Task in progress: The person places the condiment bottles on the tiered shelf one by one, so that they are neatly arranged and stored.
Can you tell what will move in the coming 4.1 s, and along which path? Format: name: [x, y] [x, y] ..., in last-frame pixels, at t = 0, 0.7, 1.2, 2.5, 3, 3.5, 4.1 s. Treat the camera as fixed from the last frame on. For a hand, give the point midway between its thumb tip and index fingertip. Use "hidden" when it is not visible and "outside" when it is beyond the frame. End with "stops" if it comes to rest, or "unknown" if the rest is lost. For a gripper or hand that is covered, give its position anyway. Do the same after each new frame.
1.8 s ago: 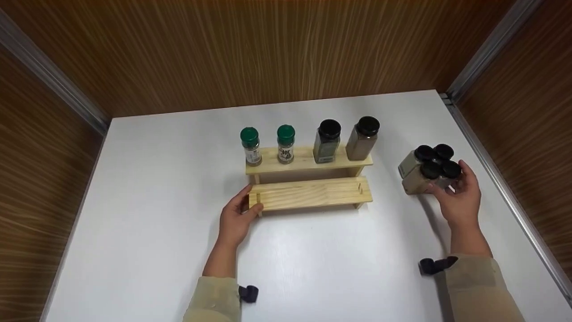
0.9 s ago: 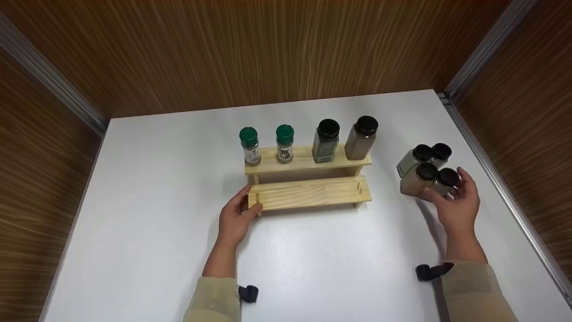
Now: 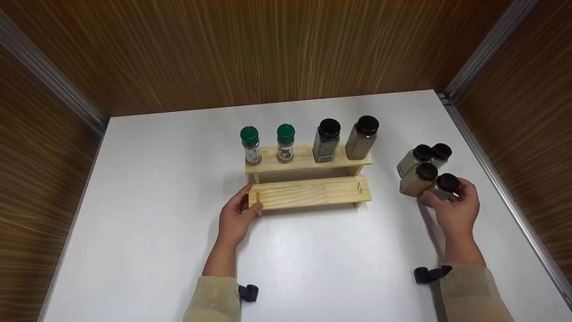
black-capped bottle of pale gray seasoning: [441, 190] [436, 196] [414, 183] [303, 185] [282, 186] [270, 188] [259, 189]
right hand: [441, 183] [439, 191] [419, 177] [305, 180] [281, 182] [271, 184] [261, 184]

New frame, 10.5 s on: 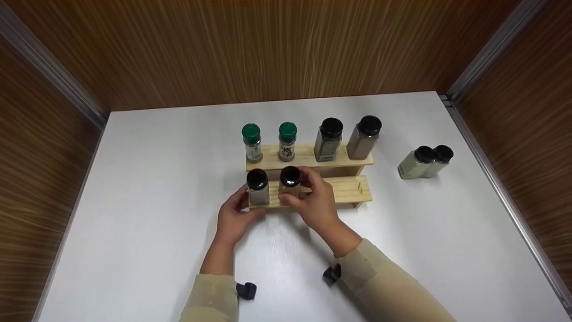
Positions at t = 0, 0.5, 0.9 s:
right hand: [292, 181] [308, 189] [359, 176]

